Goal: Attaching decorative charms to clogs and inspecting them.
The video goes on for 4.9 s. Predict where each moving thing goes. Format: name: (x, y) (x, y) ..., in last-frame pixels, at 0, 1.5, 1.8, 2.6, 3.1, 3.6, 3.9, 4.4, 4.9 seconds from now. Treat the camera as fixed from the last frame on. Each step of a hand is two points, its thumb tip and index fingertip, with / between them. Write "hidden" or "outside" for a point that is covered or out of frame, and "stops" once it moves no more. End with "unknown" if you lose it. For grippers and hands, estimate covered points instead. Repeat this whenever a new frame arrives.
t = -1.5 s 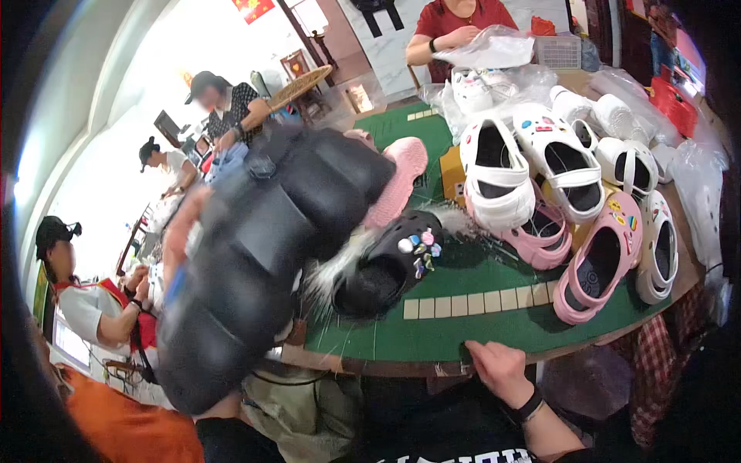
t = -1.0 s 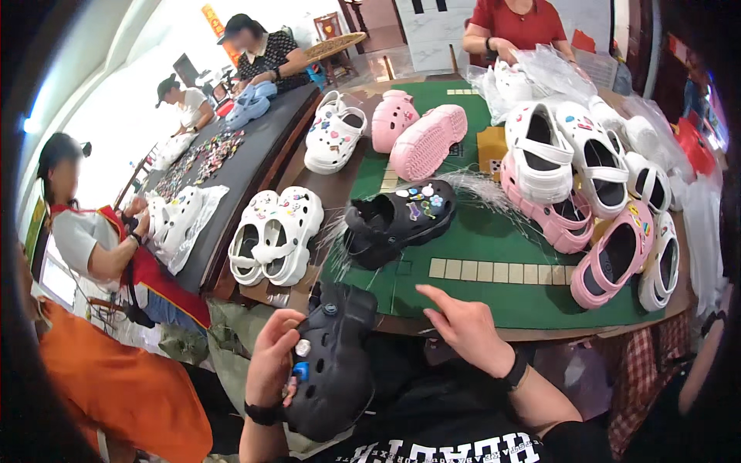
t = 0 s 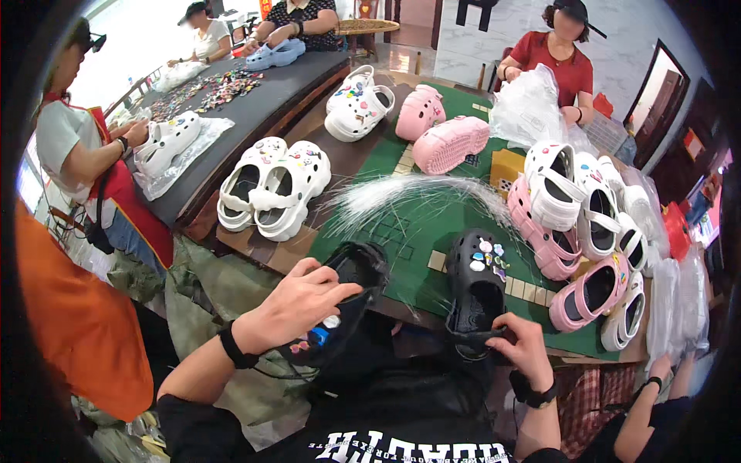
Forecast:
black clog with starfish charm: (342, 299) (413, 270) (385, 250) (390, 253) (387, 241) stops
black clog with flower charms: (476, 292) (467, 284) (443, 277) (452, 274) (443, 268) (443, 268) (443, 268) (446, 261) (447, 255)
left hand: (340, 317)/(361, 295) (377, 304)/(382, 265) (354, 269)/(360, 246) (349, 283)/(344, 265) (416, 362)/(418, 357) (412, 333)/(416, 325) (412, 329)/(419, 321) (422, 328)/(421, 300) (424, 324)/(431, 309)
right hand: (487, 342)/(498, 328) (463, 346)/(476, 336) (437, 328)/(450, 321) (477, 335)/(475, 315) (428, 348)/(423, 333) (453, 328)/(452, 321) (449, 307)/(445, 303) (456, 286)/(452, 280) (454, 294)/(448, 287)

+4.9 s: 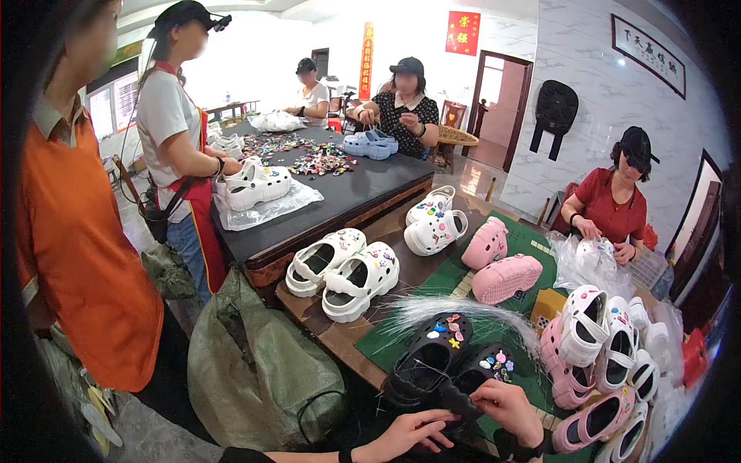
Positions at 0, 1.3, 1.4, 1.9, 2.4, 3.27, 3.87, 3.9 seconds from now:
thin clear plastic tie: hidden hidden hidden hidden (406, 383) (426, 376) stops
left hand: (444, 424)/(452, 414) (332, 352)/(347, 347) (324, 345)/(345, 344) (343, 374)/(349, 369) (387, 384)/(392, 379) (410, 392)/(411, 390) (416, 386)/(416, 386) (416, 386)/(416, 385)
right hand: (476, 406)/(473, 399) (539, 423)/(531, 427) (544, 417)/(533, 421) (520, 391)/(515, 389) (430, 380)/(436, 377) (441, 376)/(440, 374) (441, 368)/(443, 367) (441, 368)/(443, 366)

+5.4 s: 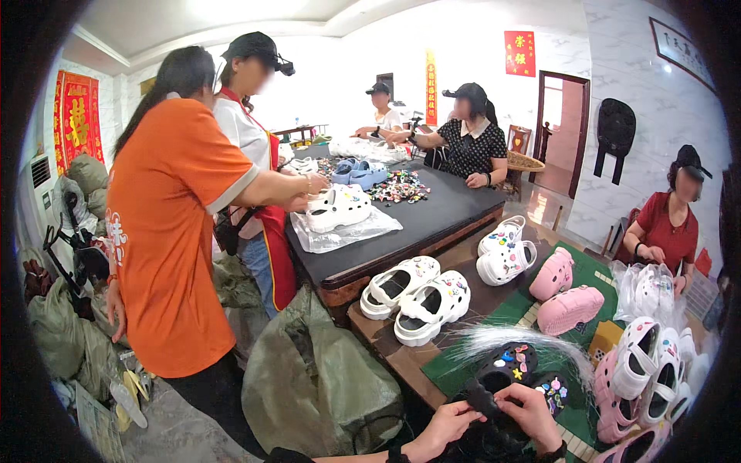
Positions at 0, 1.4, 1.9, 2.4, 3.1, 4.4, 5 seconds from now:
thin clear plastic tie: hidden (514, 397) (525, 398) (528, 392) (530, 399) hidden hidden
left hand: (480, 411)/(485, 414) (441, 396)/(448, 397) (524, 393)/(521, 399) (522, 390)/(523, 392) (523, 403)/(523, 399) (496, 396)/(496, 397) (511, 396)/(509, 396)
right hand: (500, 404)/(499, 398) (554, 395)/(552, 396) (534, 398)/(532, 398) (532, 400)/(532, 397) (536, 401)/(532, 408) (509, 401)/(509, 406) (513, 400)/(513, 403)

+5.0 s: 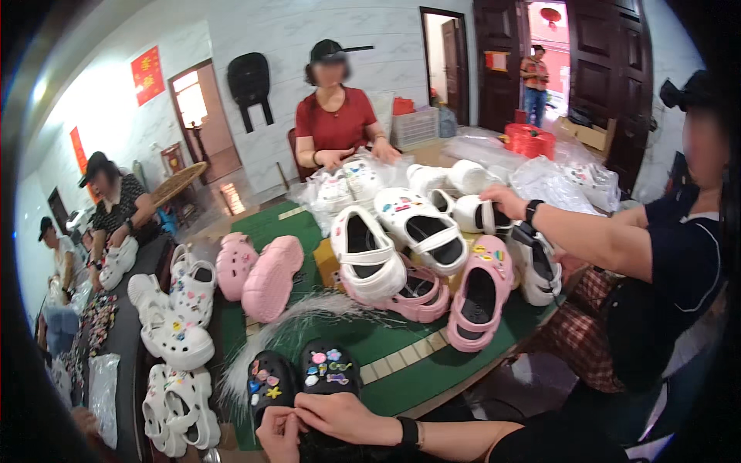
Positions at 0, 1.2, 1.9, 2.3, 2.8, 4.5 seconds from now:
black clog with starfish charm: (271, 385) (271, 385) (271, 385) (271, 385) (271, 385) (271, 407)
left hand: (292, 411)/(294, 411) (308, 405)/(307, 401) stops
right hand: (298, 411)/(305, 409) (316, 398)/(324, 401) (315, 397)/(323, 401) (316, 394)/(325, 401) (315, 398)/(323, 403) (317, 448)/(305, 438)

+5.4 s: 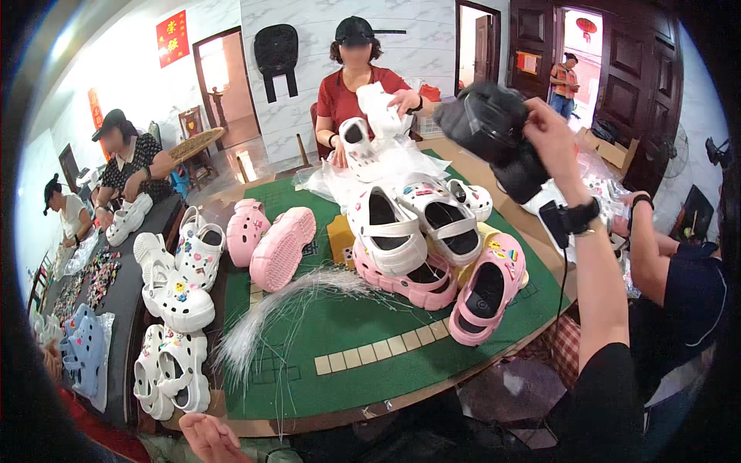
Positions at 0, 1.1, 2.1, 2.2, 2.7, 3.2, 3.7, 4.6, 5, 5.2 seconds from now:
black clog with starfish charm: (480, 122) (483, 185) stops
black clog with flower charms: (519, 168) (508, 212) stops
pink clog with charms: (247, 231) (247, 231) (250, 228) (245, 229) (243, 245) (268, 289) (267, 290) (277, 295) (266, 289) (271, 289)
pink clog with charms: (282, 248) (282, 248) (282, 248) (282, 248) (282, 248) (300, 240) (296, 242) (309, 240) (296, 245) (296, 242)
left hand: (200, 423)/(204, 415) (320, 402)/(314, 400) (256, 245)/(221, 236) (253, 242)/(225, 240) (216, 270)/(234, 267) (240, 320)/(258, 318) (240, 318)/(263, 315) (256, 321)/(270, 323) (247, 322)/(260, 322) (251, 324)/(262, 323)
right hand: (528, 129)/(523, 112) (327, 396)/(323, 393) (373, 389)/(366, 381) (372, 388)/(364, 380) (363, 362)/(356, 350) (311, 273)/(300, 253) (298, 277)/(303, 241) (314, 251)/(338, 238) (308, 234)/(320, 241) (298, 250)/(314, 250)

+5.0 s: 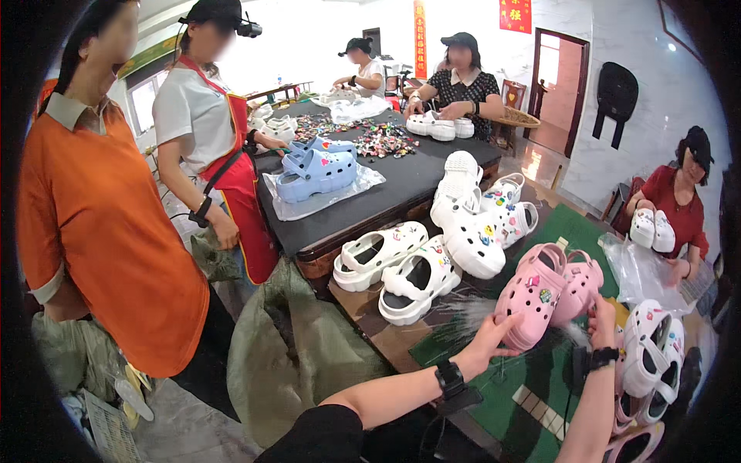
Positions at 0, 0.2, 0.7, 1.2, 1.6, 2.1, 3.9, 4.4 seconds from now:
pink clog with charms: (530, 296) (533, 300) (528, 312) (497, 383) (497, 390) stops
pink clog with charms: (577, 289) (578, 288) (595, 289) (552, 384) stops
left hand: (521, 314)/(513, 318) (523, 319)/(514, 320) (512, 345)/(507, 345) (469, 439)/(474, 439) (415, 286)/(419, 286) (326, 161)/(328, 157) (324, 165)/(323, 162) (324, 163)/(324, 163)
right hand: (595, 293)/(593, 306) (579, 296)/(582, 306) (617, 325)/(609, 332) (579, 416)/(561, 413) (573, 431)/(572, 424) (569, 424)/(566, 421) (577, 444)/(565, 449) (574, 443)/(566, 444)

